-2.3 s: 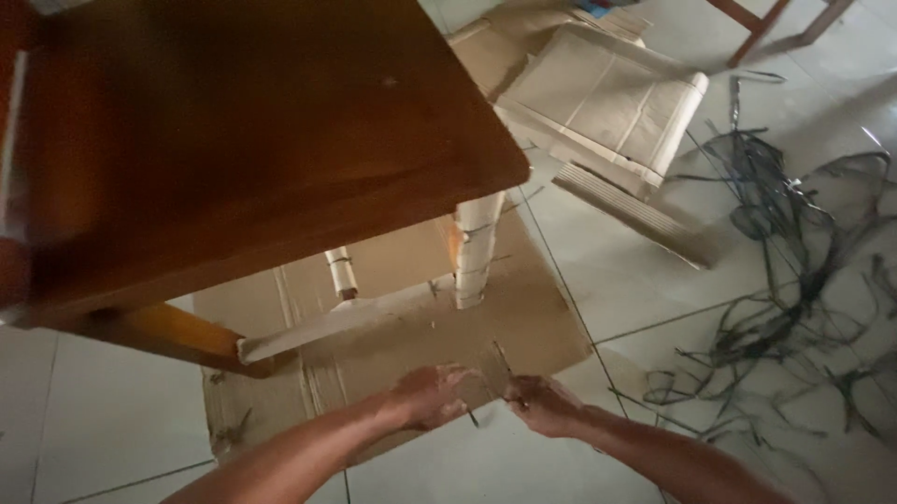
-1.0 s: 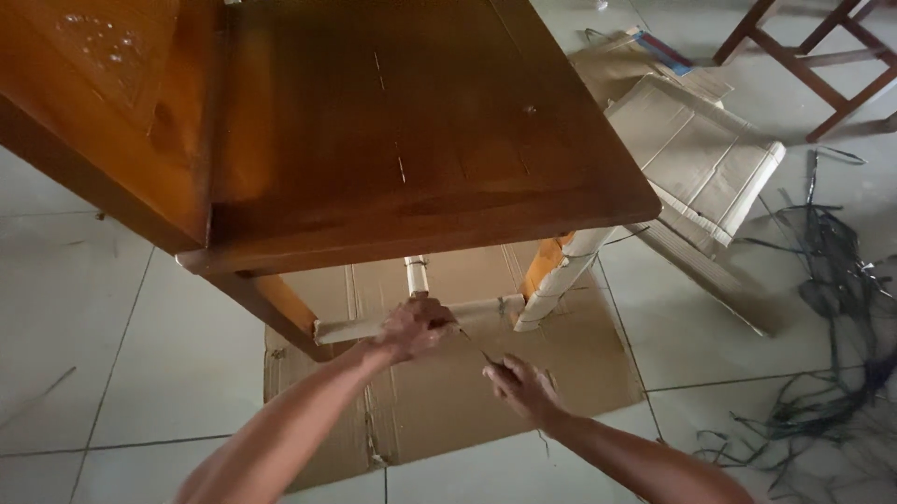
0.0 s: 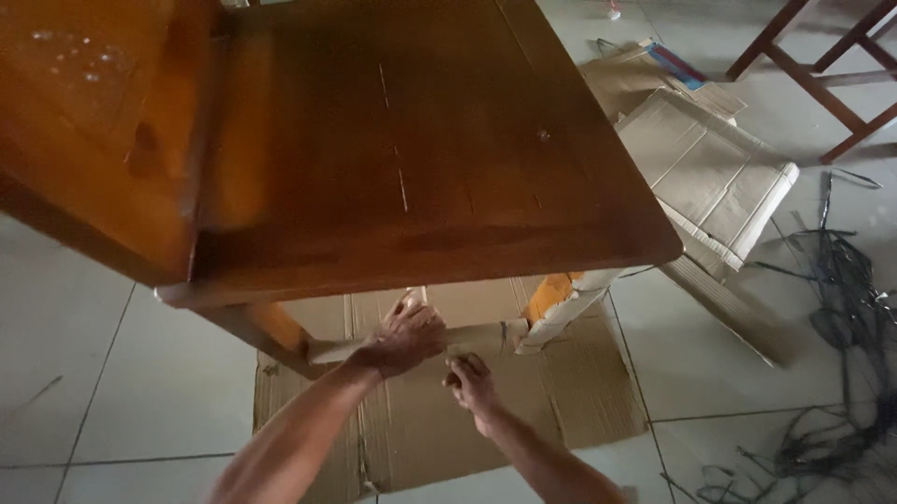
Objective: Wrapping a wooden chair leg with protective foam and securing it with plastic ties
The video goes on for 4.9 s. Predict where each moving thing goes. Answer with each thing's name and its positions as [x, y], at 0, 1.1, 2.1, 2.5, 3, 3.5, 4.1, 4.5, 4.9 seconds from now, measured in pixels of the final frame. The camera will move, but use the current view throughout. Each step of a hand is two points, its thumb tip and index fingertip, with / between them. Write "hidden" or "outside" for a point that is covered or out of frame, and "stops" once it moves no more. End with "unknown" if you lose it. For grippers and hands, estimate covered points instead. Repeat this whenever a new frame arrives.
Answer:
black plastic tie: [448, 356] [437, 348] [450, 330] [459, 325] [454, 338] [455, 340] [453, 343] [453, 346] [456, 338]
left hand: [441, 346]/[437, 337] [444, 329]/[437, 325] [448, 330]/[452, 333] [449, 323]/[452, 319] [447, 321]/[450, 315] [452, 318]/[452, 323] [452, 324]/[448, 326] [459, 328]/[458, 333] [457, 324]/[461, 326]
right hand: [453, 362]/[447, 364] [439, 359]/[430, 355] [446, 309]/[449, 318] [473, 312]/[472, 323] [453, 356]/[456, 345] [450, 350]/[442, 362] [456, 375]/[459, 372] [459, 361]/[465, 358] [456, 364]/[456, 361]

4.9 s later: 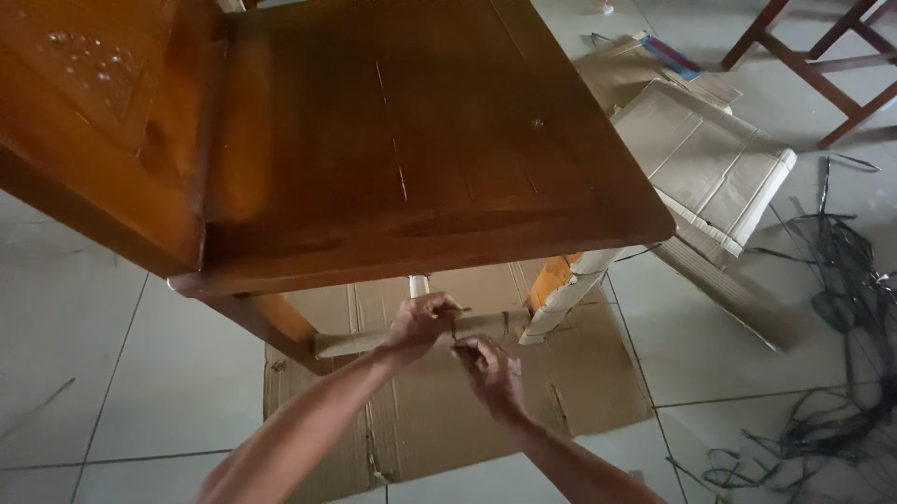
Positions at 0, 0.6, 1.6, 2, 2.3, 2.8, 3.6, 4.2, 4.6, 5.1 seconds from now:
left hand: [456, 314]/[459, 315] [462, 323]/[463, 314] [450, 322]/[460, 308] [460, 322]/[464, 308] [458, 314]/[459, 314] [452, 316]/[452, 321] [431, 304]/[430, 291] [448, 307]/[447, 316] [452, 324]/[449, 313] [450, 323]/[450, 325]
right hand: [456, 352]/[456, 350] [459, 341]/[459, 335] [476, 344]/[484, 299] [470, 335]/[466, 322] [454, 333]/[464, 346] [468, 336]/[464, 331] [467, 349]/[469, 349] [468, 337]/[462, 339] [455, 338]/[462, 327] [461, 330]/[464, 316]

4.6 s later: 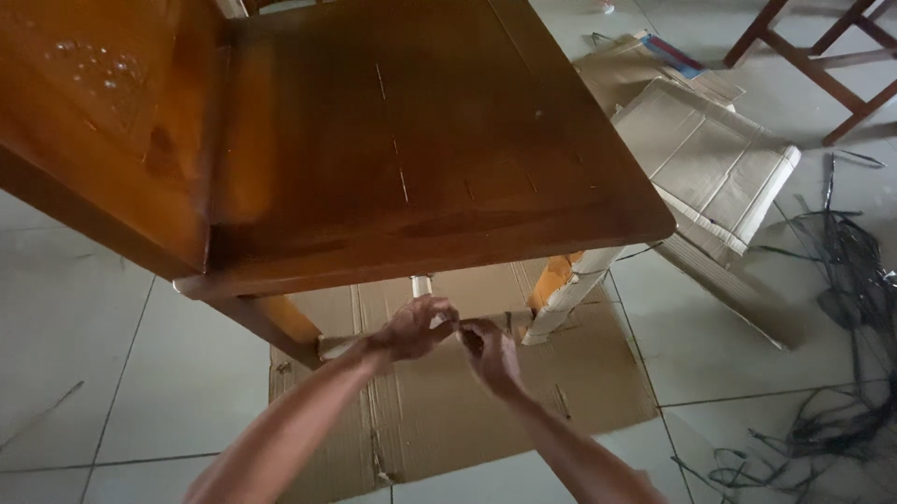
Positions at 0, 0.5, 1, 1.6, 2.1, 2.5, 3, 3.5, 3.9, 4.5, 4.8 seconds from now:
left hand: [455, 325]/[451, 314] [453, 324]/[453, 326] [451, 321]/[444, 324] [454, 322]/[447, 318] [443, 320]/[446, 321] [444, 321]/[450, 318] [445, 315]/[445, 323] [449, 316]/[443, 335] [451, 317]/[447, 321] [430, 345]/[440, 323] [240, 366]/[182, 359]
right hand: [457, 339]/[464, 328] [464, 331]/[467, 317] [463, 344]/[474, 303] [458, 334]/[465, 309] [456, 335]/[463, 315] [474, 314]/[457, 326] [479, 310]/[464, 323] [461, 339]/[472, 338] [465, 349]/[464, 350] [587, 327]/[556, 343] [583, 290]/[640, 239]

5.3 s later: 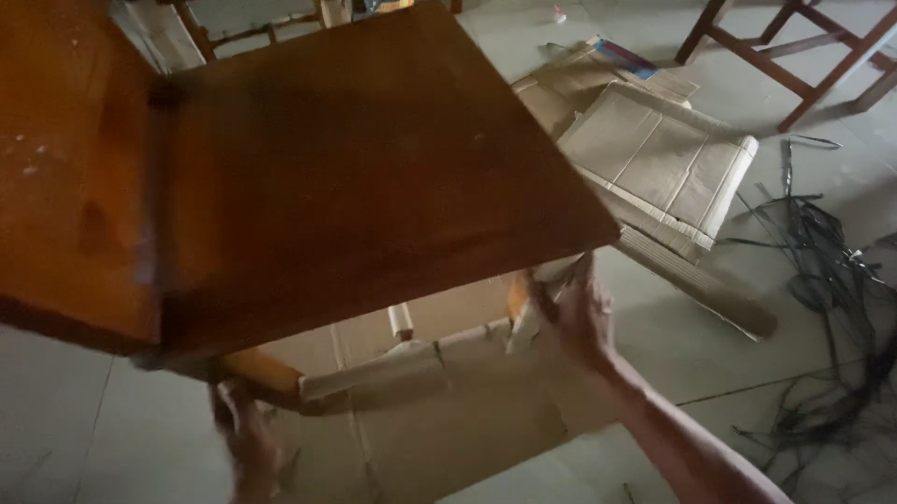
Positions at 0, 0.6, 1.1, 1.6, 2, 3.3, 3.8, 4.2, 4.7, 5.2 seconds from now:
varnished wooden chair: [315, 210] [331, 169] [286, 199] [272, 210] stops
corrugated cardboard wrapping strip: [697, 283] [697, 283] [697, 283] [697, 283] [697, 283] [655, 300] [576, 349] [489, 444] [323, 411] [310, 355]
left hand: [228, 388]/[236, 364] [294, 338]/[279, 303] [276, 367]/[264, 329] [326, 445]/[306, 466] [438, 461]/[450, 435] [415, 487]/[420, 491] [420, 481]/[418, 479] [398, 497]/[419, 411] [346, 435]/[354, 420] [308, 372]/[314, 360]
right hand: [528, 277]/[563, 243] [568, 205]/[613, 184] [567, 336]/[570, 334] [549, 391]/[553, 362] [627, 416]/[630, 402] [676, 383]/[685, 371] [590, 426]/[587, 432] outside/[476, 500] [397, 428]/[396, 423] [368, 391]/[372, 372]

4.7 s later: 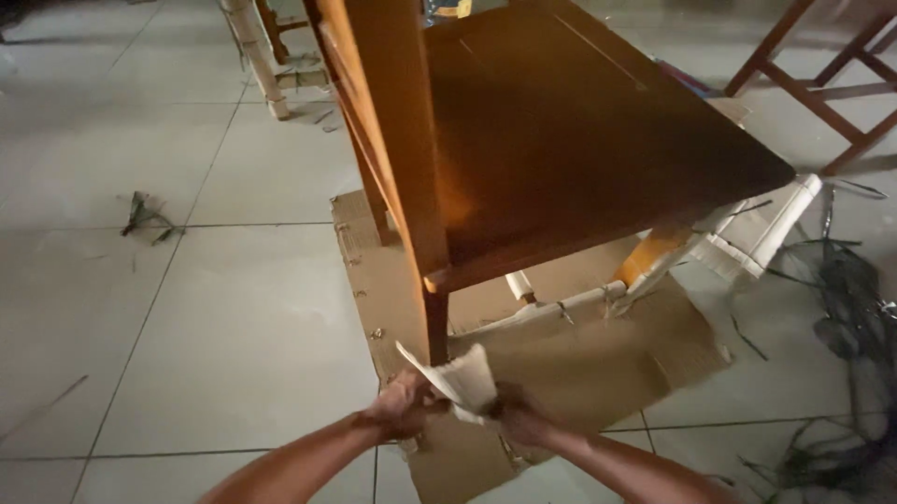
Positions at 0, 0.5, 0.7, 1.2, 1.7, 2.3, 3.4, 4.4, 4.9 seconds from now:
corrugated cardboard wrapping strip: [455, 379] [431, 327] [433, 323] [443, 321] [440, 320] [439, 321] [434, 329] [438, 338] [438, 338]
left hand: [441, 411]/[447, 398] [416, 346]/[420, 335] [418, 342]/[418, 328] [425, 343]/[420, 323] [468, 337]/[440, 306] [455, 345]/[428, 316] [444, 389]/[408, 335] [518, 449]/[517, 428] [570, 462]/[570, 440]
right hand: [485, 411]/[481, 407] [453, 374]/[456, 356] [444, 377]/[455, 354] [453, 366]/[450, 344] [452, 363]/[460, 336] [448, 366]/[449, 351] [447, 380]/[448, 350] [590, 448]/[589, 430] [718, 479]/[718, 461]

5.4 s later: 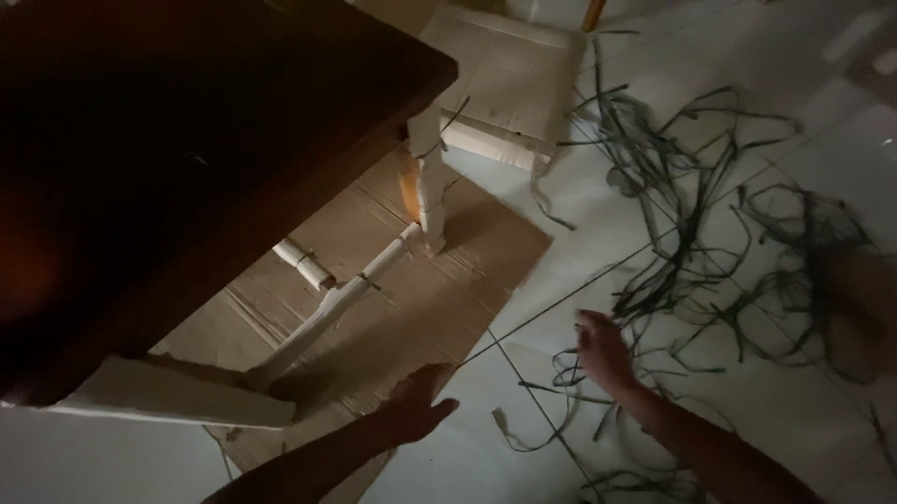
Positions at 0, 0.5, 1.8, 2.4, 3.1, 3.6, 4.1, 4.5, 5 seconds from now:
corrugated cardboard wrapping strip: [175, 395] [175, 395] [175, 395] [190, 386] [152, 395] [127, 403] [108, 415] [71, 437] [50, 447]
black plastic tie: [579, 330] [413, 383] [294, 411] [304, 351] [272, 343] [245, 353] [232, 347] [159, 388] [151, 378]
left hand: [451, 404]/[446, 369] [401, 384]/[407, 369] [280, 442]/[281, 431] [274, 406]/[214, 364] [238, 396]/[181, 347] [241, 389]/[203, 331] [225, 391]/[208, 330] [150, 379]/[168, 334] [116, 361]/[138, 353]
right hand: [582, 338]/[580, 323] [439, 421]/[410, 395] [285, 399]/[283, 407] [318, 361]/[324, 363] [280, 356]/[280, 353] [184, 389]/[216, 373] [114, 414]/[164, 382] [110, 413]/[158, 376] [128, 409]/[180, 365]

